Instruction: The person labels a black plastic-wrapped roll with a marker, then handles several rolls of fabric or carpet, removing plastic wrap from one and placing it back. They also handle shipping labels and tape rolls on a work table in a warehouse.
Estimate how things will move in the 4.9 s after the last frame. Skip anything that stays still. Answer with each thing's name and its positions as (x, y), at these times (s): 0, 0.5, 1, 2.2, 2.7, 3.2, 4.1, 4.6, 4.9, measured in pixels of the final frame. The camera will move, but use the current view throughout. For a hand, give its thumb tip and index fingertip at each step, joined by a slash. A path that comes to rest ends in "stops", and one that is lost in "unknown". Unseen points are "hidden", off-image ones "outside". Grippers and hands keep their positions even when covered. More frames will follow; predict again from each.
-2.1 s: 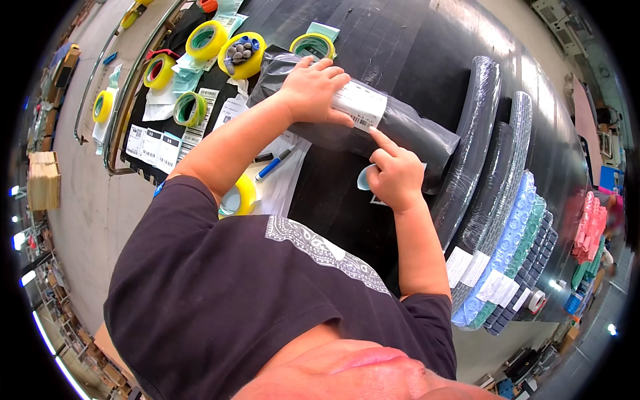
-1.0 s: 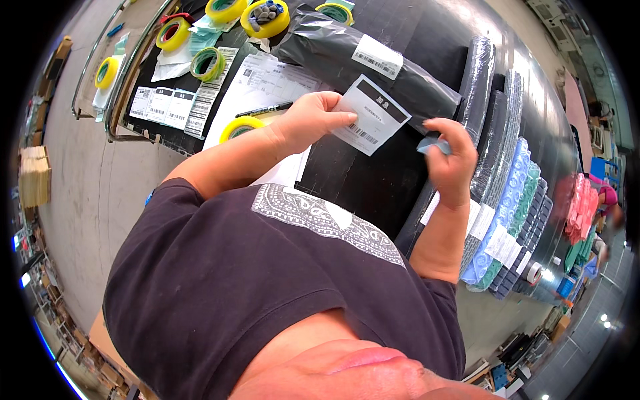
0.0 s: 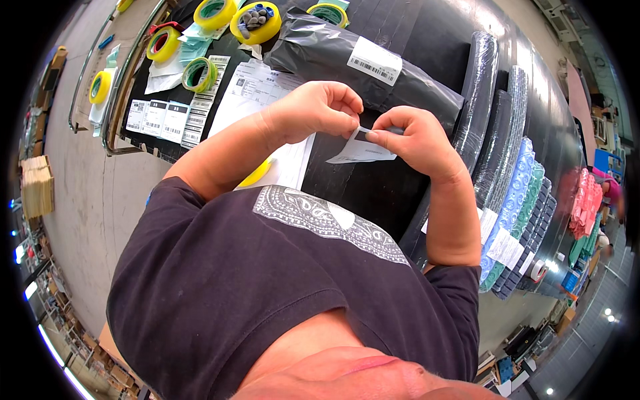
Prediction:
white shipping label with black header: (362, 148) (354, 149) (357, 154) (426, 84) stops
light blue label backing paper: (408, 138) (394, 128) (388, 159) (429, 140) (423, 135) (415, 131) (435, 132) (459, 116) (295, 95)
left hand: (357, 124)/(360, 112) (369, 122)/(373, 108) (357, 138)/(355, 131) (419, 65)/(413, 58) (415, 64)/(409, 57) (414, 64)/(408, 57) (411, 98)/(415, 75) (450, 94)/(430, 31) (322, 94)/(312, 63)
right hand: (371, 138)/(377, 132) (367, 134)/(368, 122) (372, 132)/(366, 134) (430, 105)/(429, 110) (429, 101)/(427, 111) (425, 101)/(429, 113) (418, 101)/(425, 80) (480, 75)/(472, 67) (313, 111)/(275, 47)

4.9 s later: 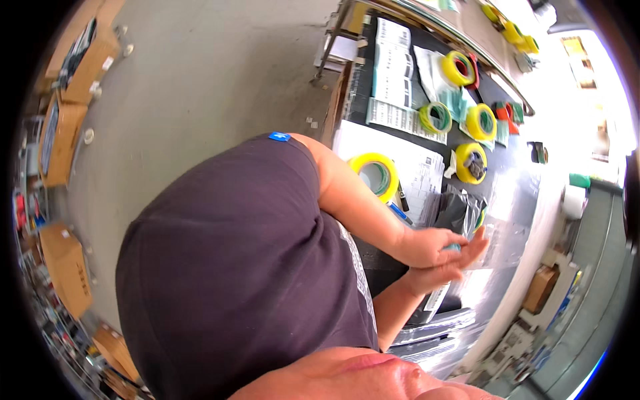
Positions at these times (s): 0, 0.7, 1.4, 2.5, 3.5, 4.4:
black plastic-wrapped roll: (450, 225) (450, 225) (450, 225) (450, 225) (449, 257) (447, 259)
light blue label backing paper: (453, 248) (324, 106) hidden hidden hidden hidden
black marker: (401, 197) (401, 197) (389, 205) (389, 264) (441, 308) (437, 264)
black marker cap: hidden hidden (383, 183) (399, 243) (468, 229) (471, 228)
left hand: (453, 263)/(465, 246) (332, 93)/(328, 98) (300, 70)/(305, 70) (392, 240)/(401, 236) (453, 236)/(470, 227) (452, 225)/(474, 230)
right hand: (466, 286)/(487, 239) (400, 146)/(422, 149) (398, 225)/(406, 221) (403, 264)/(414, 266) (449, 304)/(453, 305) (448, 255)/(454, 257)

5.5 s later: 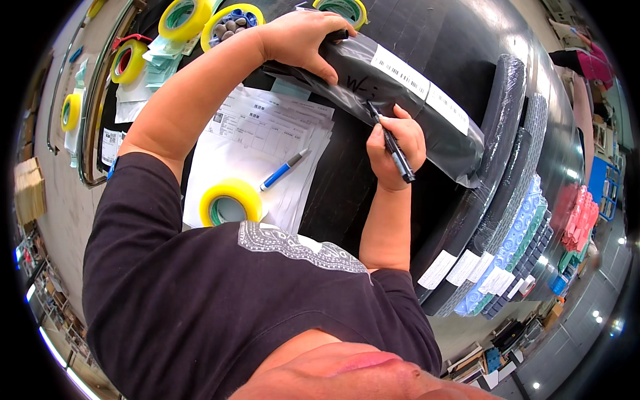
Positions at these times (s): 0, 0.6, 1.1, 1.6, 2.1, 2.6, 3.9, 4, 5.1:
black marker: (391, 142) (403, 142) (399, 144) (403, 146) (416, 148) (417, 158) (422, 159) (421, 159) (423, 168)
right hand: (382, 125)/(387, 120) (392, 120)/(398, 114) (390, 127)/(396, 123) (391, 128)/(397, 126) (407, 127)/(415, 125) (405, 136)/(413, 134) (414, 139)/(422, 138) (413, 139)/(421, 138) (415, 149)/(424, 149)

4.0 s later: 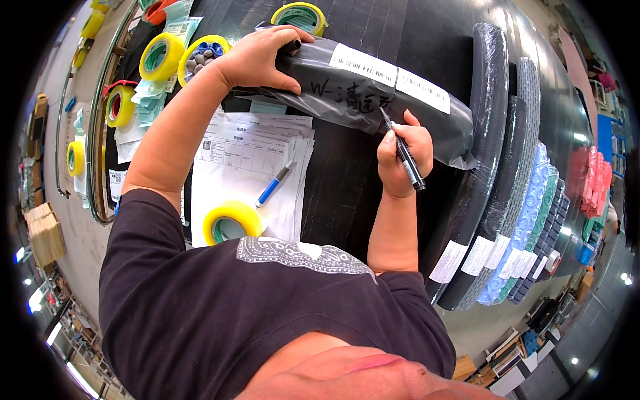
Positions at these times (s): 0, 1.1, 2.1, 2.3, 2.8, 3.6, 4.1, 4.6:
black marker: (403, 150) (408, 159) (413, 158) (418, 157) (422, 154) (429, 156) (435, 154) (436, 160)
left hand: (291, 84)/(309, 39) (290, 83)/(306, 40) (291, 84)/(294, 46) (292, 84)/(295, 46) (291, 84)/(287, 49) (292, 81)/(309, 38) (290, 81)/(306, 39) (289, 81)/(285, 49)
right hand: (392, 131)/(398, 128) (396, 142)/(404, 139) (404, 141)/(409, 139) (408, 140)/(414, 136) (413, 139)/(419, 137) (424, 139)/(432, 137) (428, 141)/(434, 138) (425, 144)/(432, 142)

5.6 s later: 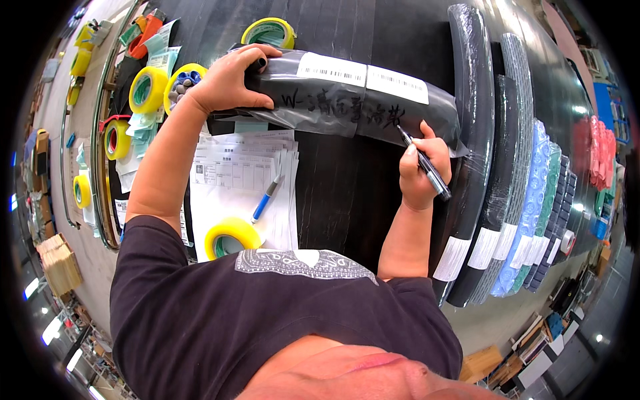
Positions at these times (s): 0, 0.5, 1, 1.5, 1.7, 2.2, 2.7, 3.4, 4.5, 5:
black plastic-wrapped roll: (334, 95) (334, 103) (329, 118) (337, 103) (336, 101) (336, 102) (338, 101) (343, 101) (312, 138) (312, 138)
black marker: (424, 163) (434, 180) (438, 196) (441, 163) (435, 166) (442, 163) (440, 166) (463, 182) (356, 313) (372, 286)
black marker cap: (257, 65) (256, 87) (255, 78) (253, 69) (253, 69) (250, 68) (254, 67) (255, 72) (300, 230) (339, 229)
left hand: (265, 100)/(255, 68) (265, 116)/(258, 85) (264, 143)/(251, 127) (266, 99)/(266, 65) (267, 99)/(254, 73) (265, 98)/(252, 71) (265, 98)/(252, 71) (263, 104)/(257, 72) (299, 245)/(301, 217) (325, 238)/(314, 226)
right hand: (413, 144)/(419, 141) (423, 173)/(425, 167) (437, 192)/(436, 178) (424, 145)/(431, 142) (421, 145)/(426, 143) (427, 141)/(435, 139) (427, 147)/(433, 145) (437, 161)/(443, 157) (341, 259)/(348, 253) (367, 234)/(369, 223)

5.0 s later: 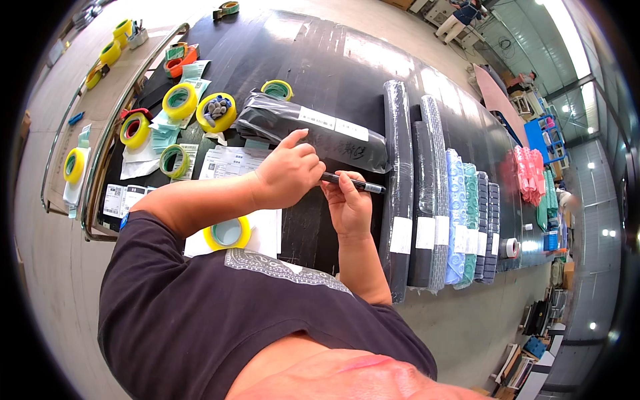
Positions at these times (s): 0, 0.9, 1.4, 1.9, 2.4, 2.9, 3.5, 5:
black plastic-wrapped roll: (315, 132) (314, 135) (340, 57) (313, 69) (322, 66) stops
black marker: (352, 183) (385, 151) (397, 73) (363, 79) (328, 130) (292, 149) (295, 157) (295, 157)
printed paper sheet: (235, 190) (235, 190) (235, 190) (235, 190) (235, 190) (235, 190) (234, 202) (90, 185)
left hand: (317, 185)/(312, 175) (265, 115)/(255, 123) (276, 27)/(277, 30) (253, 58)/(248, 47) (166, 165)/(163, 143) (207, 196)/(198, 179) (219, 197)/(211, 181) (81, 180)/(82, 182)
right hand: (342, 177)/(342, 174) (378, 146)/(379, 162) (384, 74)/(385, 82) (349, 81)/(361, 80) (329, 142)/(329, 134) (301, 156)/(299, 143) (246, 221)/(249, 201) (86, 159)/(96, 147)

